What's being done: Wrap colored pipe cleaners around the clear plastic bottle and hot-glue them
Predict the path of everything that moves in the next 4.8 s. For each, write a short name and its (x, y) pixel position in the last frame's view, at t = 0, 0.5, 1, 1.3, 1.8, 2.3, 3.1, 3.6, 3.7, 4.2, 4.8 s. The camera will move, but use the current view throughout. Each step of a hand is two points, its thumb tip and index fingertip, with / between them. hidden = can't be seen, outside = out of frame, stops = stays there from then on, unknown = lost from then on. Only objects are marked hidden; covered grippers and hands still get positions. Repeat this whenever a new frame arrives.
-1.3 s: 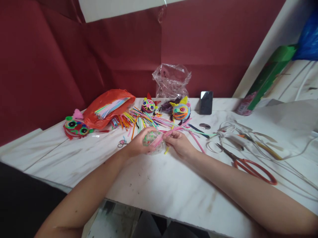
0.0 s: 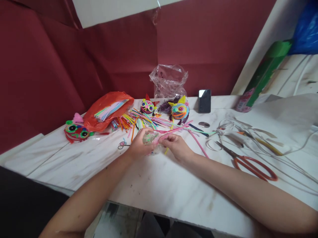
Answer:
right hand: (158, 141)/(160, 142) (173, 121)/(175, 124) (182, 110)/(181, 115) (179, 113)/(176, 117) (159, 140)/(162, 141) (159, 139)/(164, 141) (160, 141)/(162, 141) (162, 140)/(163, 139) (162, 140)/(163, 139) (161, 140)/(162, 140) (159, 141)/(161, 141)

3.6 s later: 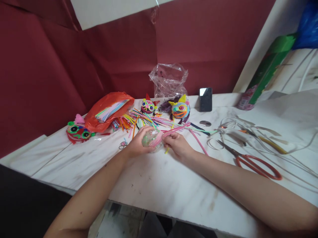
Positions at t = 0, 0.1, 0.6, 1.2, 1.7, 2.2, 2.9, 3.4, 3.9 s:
left hand: (156, 149)/(154, 129) (156, 150)/(154, 129) (157, 148)/(153, 131) (156, 147)/(153, 130) (155, 147)/(152, 129) (154, 147)/(152, 130) (152, 141)/(153, 129) (153, 149)/(152, 127) unknown
right hand: (162, 139)/(163, 139) (162, 139)/(163, 138) (161, 140)/(162, 139) (159, 141)/(161, 141) (160, 138)/(162, 138) (158, 141)/(160, 140) (159, 139)/(160, 140) (163, 133)/(165, 134) (197, 100)/(196, 96)

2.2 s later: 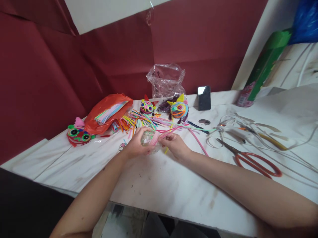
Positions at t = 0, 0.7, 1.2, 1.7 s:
right hand: (157, 141)/(159, 140) (157, 140)/(159, 140) (160, 133)/(163, 134) (192, 99)/(192, 96)

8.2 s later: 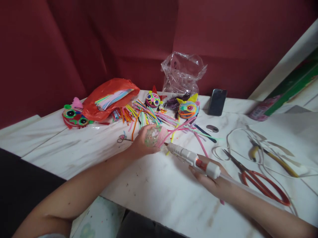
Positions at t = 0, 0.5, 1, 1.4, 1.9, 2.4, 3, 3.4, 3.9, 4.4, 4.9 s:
clear plastic bottle: (155, 138) (156, 138) (156, 139) (157, 140) (155, 138) (156, 140) (157, 139) (159, 142) (162, 145) stops
pink pipe cleaner: (168, 136) (168, 136) (168, 137) (169, 136) (167, 134) (169, 134) (162, 126) (166, 129) (179, 144) stops
white hot glue gun: (193, 159) (196, 157) (195, 158) (197, 156) (192, 161) (194, 157) (217, 132) (215, 138) (215, 135) stops
left hand: (160, 151)/(155, 127) (160, 151)/(155, 127) (160, 153)/(157, 128) (160, 153)/(158, 129) (159, 152)/(155, 128) (160, 153)/(157, 128) (157, 147)/(155, 125) (160, 151)/(157, 128) (164, 159)/(164, 134) (164, 161)/(165, 135) (167, 162)/(165, 134)
right hand: (193, 168)/(198, 174) (193, 168)/(195, 172) (193, 168)/(195, 172) (196, 166)/(197, 171) (192, 170)/(197, 177) (194, 167)/(199, 175) (221, 139)/(221, 137) (221, 144)/(223, 142) (174, 149)/(178, 154) (172, 149)/(174, 149) (173, 148)/(174, 149)

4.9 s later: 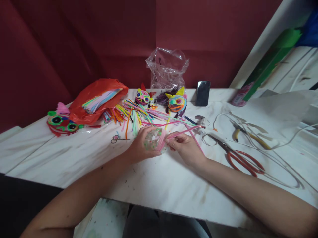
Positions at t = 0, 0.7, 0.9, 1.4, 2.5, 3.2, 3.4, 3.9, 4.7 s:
pink pipe cleaner: (169, 136) (169, 134) (162, 129) (156, 130) (164, 133) (167, 136) stops
left hand: (161, 155)/(156, 129) (160, 149)/(154, 128) (158, 142)/(153, 129) (157, 138)/(152, 130) (163, 154)/(154, 129) (163, 154)/(156, 130) (162, 155)/(157, 130) (161, 152)/(157, 131) (160, 148)/(157, 129)
right hand: (164, 140)/(165, 141) (166, 136)/(168, 138) (168, 135)/(170, 134) (159, 153)/(158, 134) (163, 143)/(168, 137) (163, 143)/(169, 138) (164, 141)/(170, 140) (165, 140)/(168, 141) (164, 143)/(170, 140)

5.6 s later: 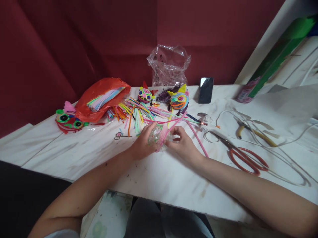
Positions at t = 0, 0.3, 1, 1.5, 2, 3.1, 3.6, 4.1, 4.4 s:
right hand: (165, 141)/(170, 134) (170, 135)/(169, 133) (170, 133)/(170, 135) (166, 137)/(167, 138) stops

